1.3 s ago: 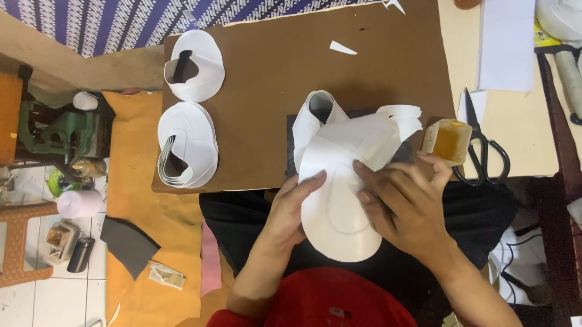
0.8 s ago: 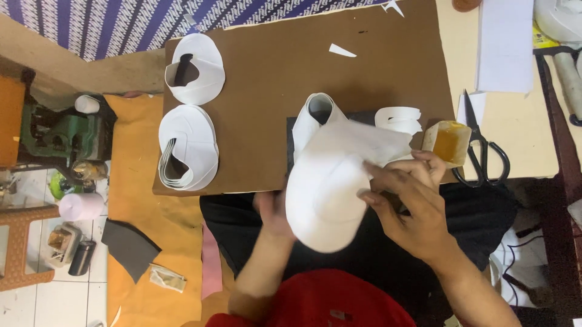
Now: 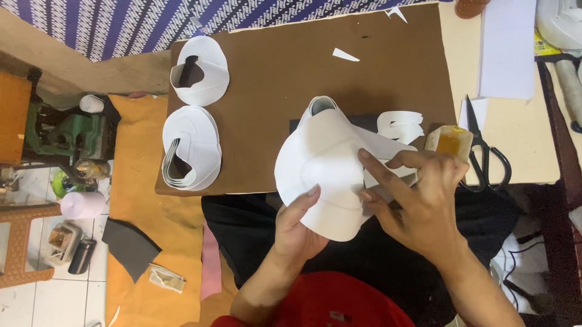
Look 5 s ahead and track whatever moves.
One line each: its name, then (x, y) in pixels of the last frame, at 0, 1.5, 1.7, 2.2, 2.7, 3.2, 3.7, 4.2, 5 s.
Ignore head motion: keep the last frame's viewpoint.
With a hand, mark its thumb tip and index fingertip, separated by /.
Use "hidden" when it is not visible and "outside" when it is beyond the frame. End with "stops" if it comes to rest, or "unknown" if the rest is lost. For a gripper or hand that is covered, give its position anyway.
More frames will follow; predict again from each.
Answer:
white shoe upper: (327, 173) (328, 163) (330, 172) (323, 161) (325, 156) (326, 158) (347, 173) (341, 177) (333, 171)
left hand: (316, 188)/(328, 157) (331, 188)/(330, 194) (333, 189)/(325, 199) (319, 178)/(319, 171) (326, 191)/(327, 159) (330, 194)/(331, 164) (350, 204)/(355, 185) (347, 205)/(352, 186) (338, 185)/(342, 170)
right hand: (364, 187)/(363, 157) (348, 212)/(349, 175) (359, 221)/(362, 183) (474, 179)/(469, 136) (431, 157)/(435, 157) (451, 175)/(458, 164) (378, 205)/(365, 194) (393, 183)/(371, 180) (376, 210)/(361, 207)

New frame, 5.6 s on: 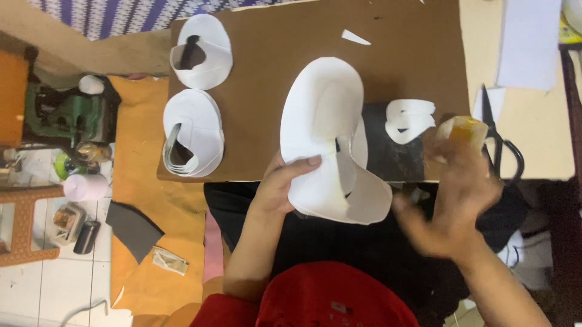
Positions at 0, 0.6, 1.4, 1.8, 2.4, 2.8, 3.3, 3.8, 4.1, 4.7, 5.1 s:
white shoe upper: (326, 145) (283, 79) (266, 50) (262, 45) (256, 45) (254, 44) (260, 48) stops
white shoe upper: (319, 121) (319, 121) (319, 121) (319, 121) (319, 121) (319, 121) (325, 112) (343, 113) (341, 114) (335, 115) (329, 151)
left hand: (320, 161)/(329, 135) (236, 77)/(247, 71) (246, 66)/(231, 65) (271, 79)/(235, 70) (249, 76)/(227, 65) (259, 77)/(226, 68) (325, 119)/(291, 115) (332, 114)/(300, 98) (328, 111)/(298, 101) (305, 103)/(326, 82) (311, 116)/(343, 106)
right hand: (397, 199)/(426, 146) (317, 67)/(338, 25) (293, 41)/(314, 14) (282, 35)/(307, 14) (284, 29)/(302, 9) (286, 33)/(303, 12) (357, 77)/(383, 44) (448, 149)/(468, 143) (443, 141)/(458, 135) (461, 168)/(468, 163) (463, 169)/(474, 166)

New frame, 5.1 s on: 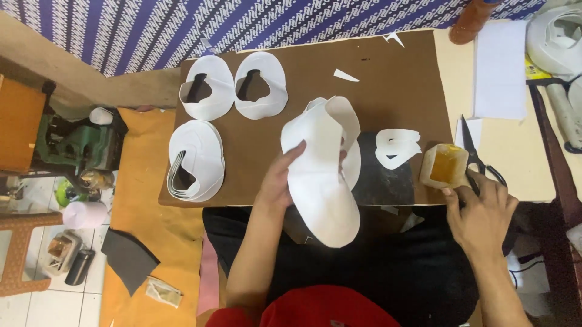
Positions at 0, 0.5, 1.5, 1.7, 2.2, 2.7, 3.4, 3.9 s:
white shoe upper: (320, 171) (338, 204) (337, 216) (334, 216) (335, 216) (339, 216) (333, 212) (335, 209)
left hand: (305, 143)/(333, 134) (328, 187)/(339, 167) (325, 199)/(334, 178) (325, 200)/(334, 181) (325, 197)/(336, 177) (325, 187)/(330, 172) (315, 176)/(320, 164) (318, 166)/(324, 158)
right hand: (447, 191)/(457, 189) (415, 200)/(409, 184) (397, 191)/(372, 179) (398, 196)/(383, 178) (383, 203)/(367, 191) (378, 212)/(361, 197) (370, 219)/(351, 214) (358, 218)/(361, 182)

